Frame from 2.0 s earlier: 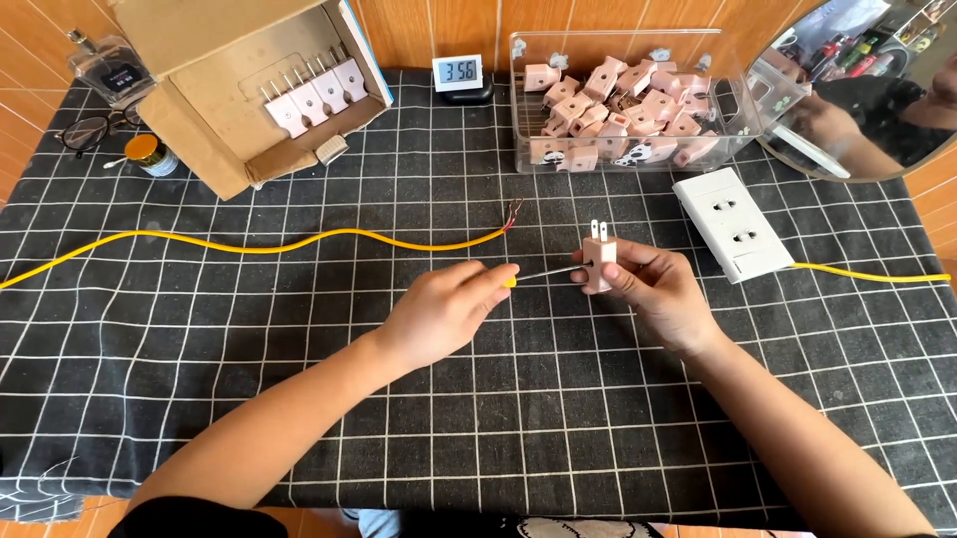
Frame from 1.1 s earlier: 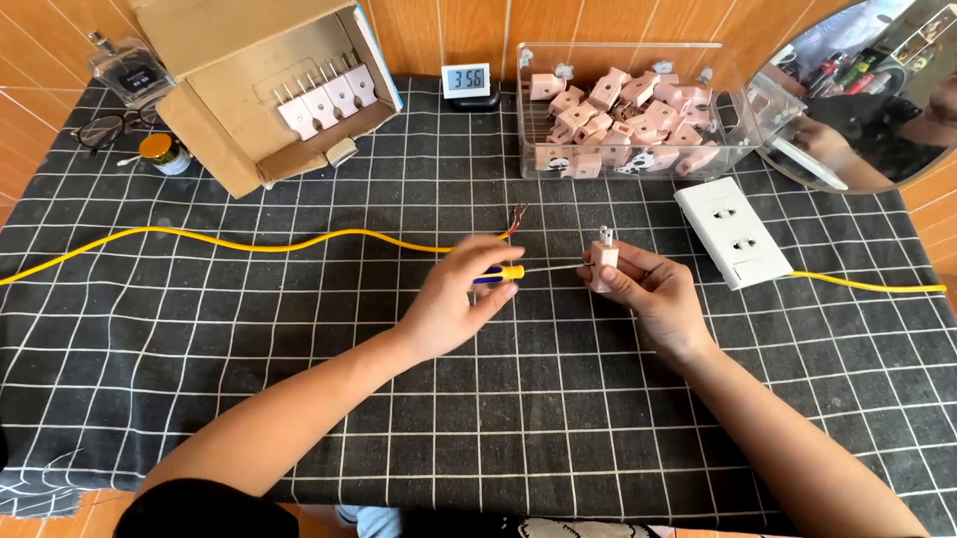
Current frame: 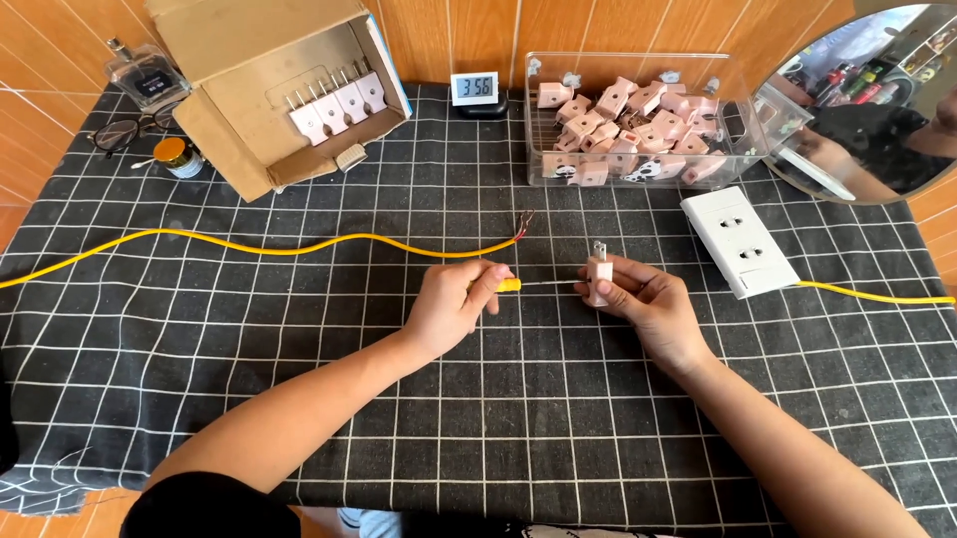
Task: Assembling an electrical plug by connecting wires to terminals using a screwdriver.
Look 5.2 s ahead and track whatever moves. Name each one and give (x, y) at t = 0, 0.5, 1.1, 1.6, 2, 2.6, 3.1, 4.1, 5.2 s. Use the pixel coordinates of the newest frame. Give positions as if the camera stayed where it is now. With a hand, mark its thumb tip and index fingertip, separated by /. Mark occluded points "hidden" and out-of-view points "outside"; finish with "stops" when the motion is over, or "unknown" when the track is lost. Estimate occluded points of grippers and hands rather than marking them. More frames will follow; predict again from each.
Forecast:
pink plug housing: (600, 281) (604, 275) (602, 280) (601, 283) (602, 285) (602, 285) (604, 283) (638, 265) (643, 256)
left hand: (502, 271)/(511, 281) (518, 286)/(526, 261) (506, 270)/(519, 271) (514, 278)/(522, 277) (511, 284)/(518, 278) (513, 276)/(520, 270) (510, 275)/(519, 280) (510, 284)/(515, 270) (511, 282)/(515, 274)
right hand: (594, 283)/(593, 255) (599, 278)/(598, 250) (598, 282)/(596, 256) (598, 283)/(596, 261) (598, 283)/(596, 263) (599, 283)/(597, 264) (601, 281)/(606, 263) (638, 262)/(630, 243) (655, 244)/(635, 241)

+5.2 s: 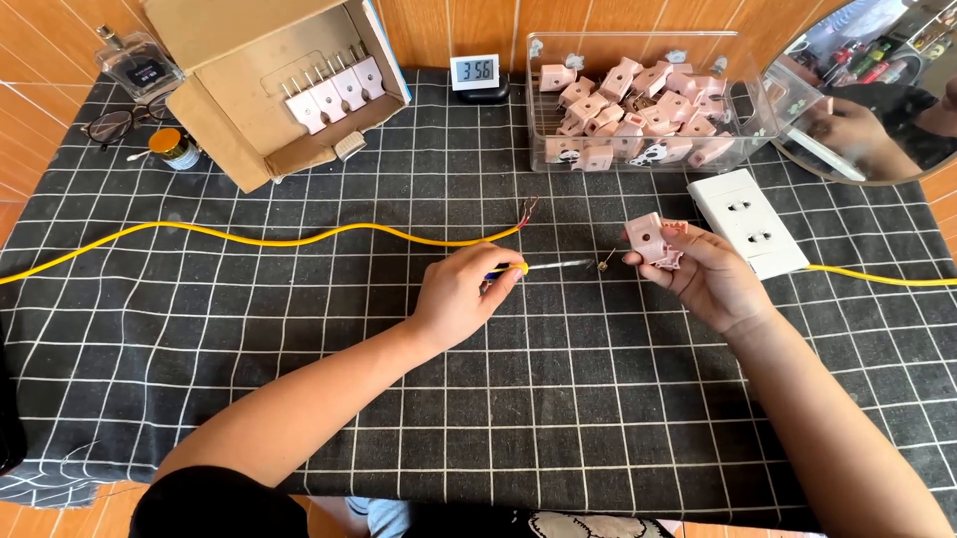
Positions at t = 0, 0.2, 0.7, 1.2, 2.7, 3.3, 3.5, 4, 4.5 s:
pink plug housing: (650, 241) (644, 247) (629, 261) (660, 239) (665, 227) (656, 230) (659, 232) (662, 235) (667, 226)
right hand: (663, 227)/(643, 225) (646, 245)/(640, 234) (637, 257)/(630, 256) (659, 235)/(672, 236) (648, 231)/(675, 201) (657, 226)/(668, 215) (650, 247)/(667, 220) (653, 249)/(673, 226) (642, 260)/(642, 240)

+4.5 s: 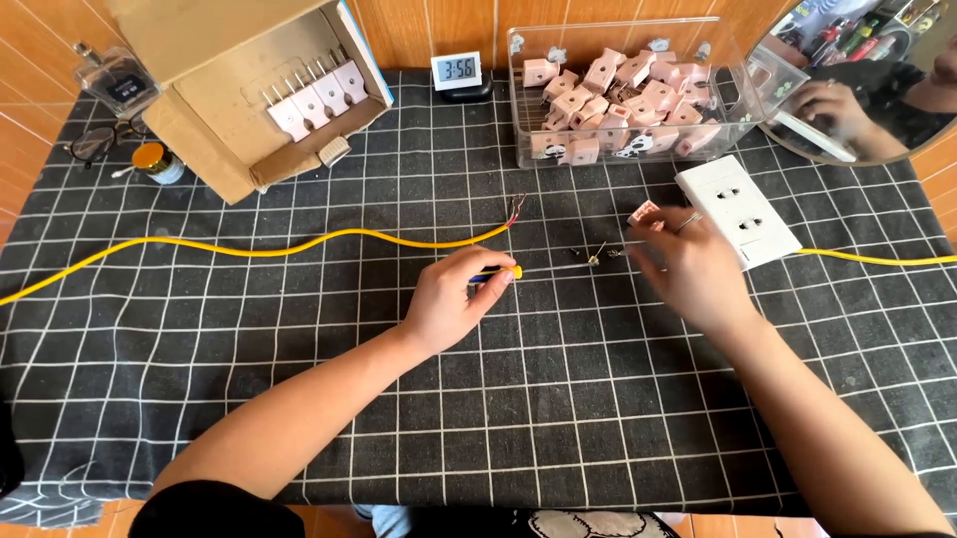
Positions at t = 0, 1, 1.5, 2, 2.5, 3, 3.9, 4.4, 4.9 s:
right hand: (633, 252)/(632, 232) (616, 262)/(610, 252) (624, 249)/(615, 246) (622, 254)/(614, 253) (616, 256)/(614, 253) stops

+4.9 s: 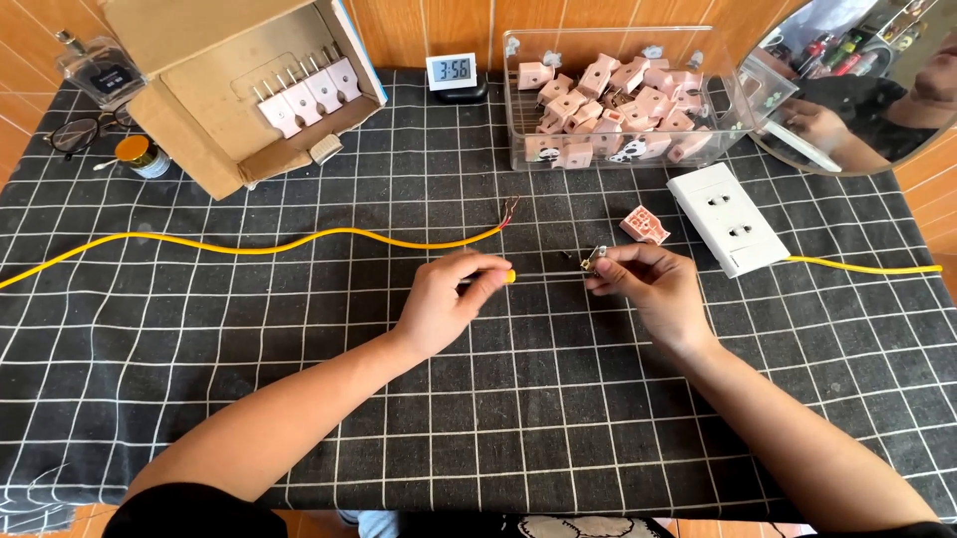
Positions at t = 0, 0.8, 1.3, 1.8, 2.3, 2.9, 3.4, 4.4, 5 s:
metal plug prong: (586, 262) (586, 262) (586, 262) (586, 262) (586, 262) (610, 275) (587, 275) (609, 252) (608, 260)
metal plug prong: (597, 260) (598, 259) (603, 256) (618, 258) hidden hidden hidden hidden hidden
right hand: (598, 260)/(597, 259) (600, 259)/(599, 256) (600, 257)/(602, 254) (627, 262)/(621, 255) (604, 274)/(599, 249) (604, 281)/(601, 271) (592, 284)/(585, 276) (624, 247)/(611, 242) (615, 258)/(604, 256)

